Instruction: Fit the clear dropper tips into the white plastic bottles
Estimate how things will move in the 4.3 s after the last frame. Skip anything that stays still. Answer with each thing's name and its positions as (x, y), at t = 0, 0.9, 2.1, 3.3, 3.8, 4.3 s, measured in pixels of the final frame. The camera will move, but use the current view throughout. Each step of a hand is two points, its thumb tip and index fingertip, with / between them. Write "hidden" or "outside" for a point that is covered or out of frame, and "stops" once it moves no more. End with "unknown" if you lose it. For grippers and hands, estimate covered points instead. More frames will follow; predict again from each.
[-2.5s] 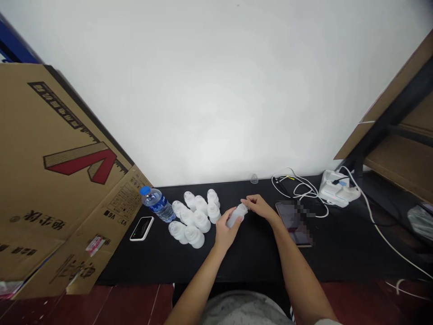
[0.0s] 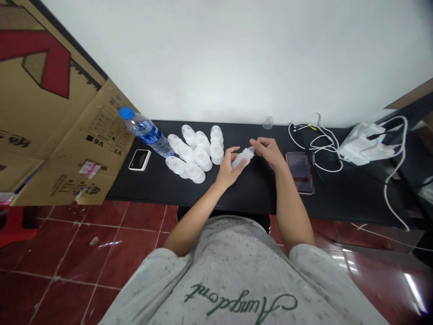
white plastic bottle: (241, 160) (239, 161) (238, 156) (236, 152) (235, 152) (241, 155)
clear dropper tip: (251, 151) (249, 148) (245, 141) (243, 140) (242, 140) (250, 147)
clear plastic cap: (268, 123) (268, 123) (268, 123) (262, 128) (250, 148) (257, 140)
right hand: (251, 142)/(255, 150) (244, 151)/(247, 154) (242, 144)/(240, 141) (260, 133)/(264, 123) (249, 146)/(253, 141) (262, 137)/(265, 139)

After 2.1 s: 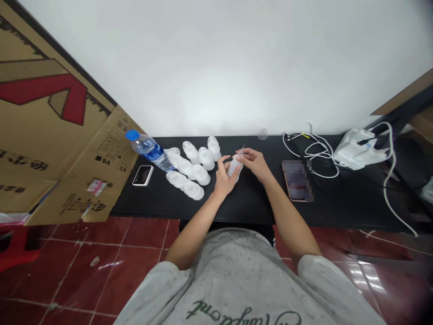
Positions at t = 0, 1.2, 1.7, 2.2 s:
clear plastic cap: (262, 134) (256, 139) (245, 158) (252, 151)
left hand: (240, 166)/(230, 156) (238, 165)/(231, 155) (237, 164)/(231, 155) (243, 169)/(240, 159)
right hand: (238, 156)/(236, 153) (255, 144)/(258, 135) (246, 157)/(249, 152) (257, 149)/(260, 150)

